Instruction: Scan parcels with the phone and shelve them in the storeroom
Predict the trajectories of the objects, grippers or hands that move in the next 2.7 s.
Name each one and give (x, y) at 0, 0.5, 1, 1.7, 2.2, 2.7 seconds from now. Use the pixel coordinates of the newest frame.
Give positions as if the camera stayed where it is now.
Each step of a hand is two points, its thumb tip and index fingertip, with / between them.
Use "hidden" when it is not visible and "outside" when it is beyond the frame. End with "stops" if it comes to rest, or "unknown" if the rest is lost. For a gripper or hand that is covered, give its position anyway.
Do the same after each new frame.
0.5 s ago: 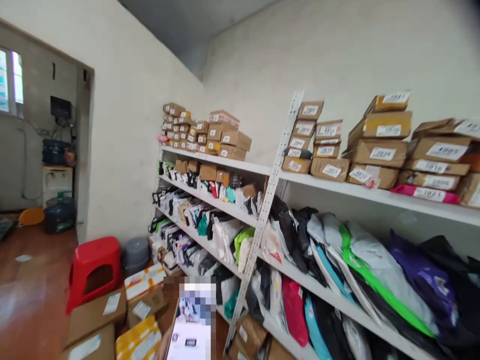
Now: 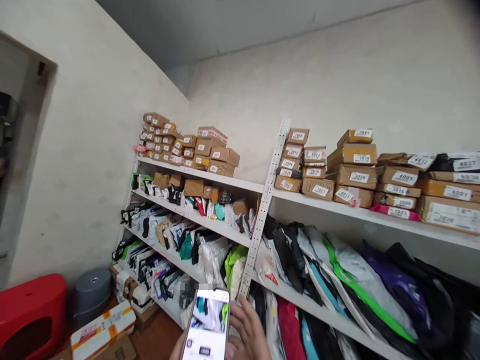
smartphone: (207, 332) (164, 331) (154, 327) (156, 321) (159, 318) (162, 318)
left hand: (186, 316)/(193, 306) (147, 317)/(160, 307) (145, 313)/(153, 302) (144, 316)/(157, 300) (146, 316)/(157, 298) (149, 313)/(162, 300)

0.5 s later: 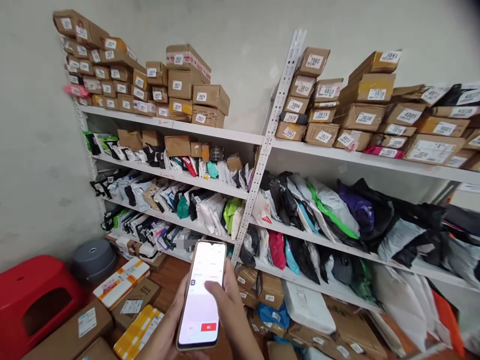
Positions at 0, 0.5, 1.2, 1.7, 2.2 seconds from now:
smartphone: (203, 294) (190, 293) (188, 286) (191, 283) (193, 282)
left hand: (183, 292)/(186, 273) (178, 288)/(176, 270) (174, 287)/(179, 266) (177, 288)/(178, 265) (179, 283)/(184, 265)
right hand: (207, 282)/(210, 257) (203, 293)/(199, 265) (199, 291)/(195, 260) (187, 282)/(197, 259) (200, 296)/(201, 258)

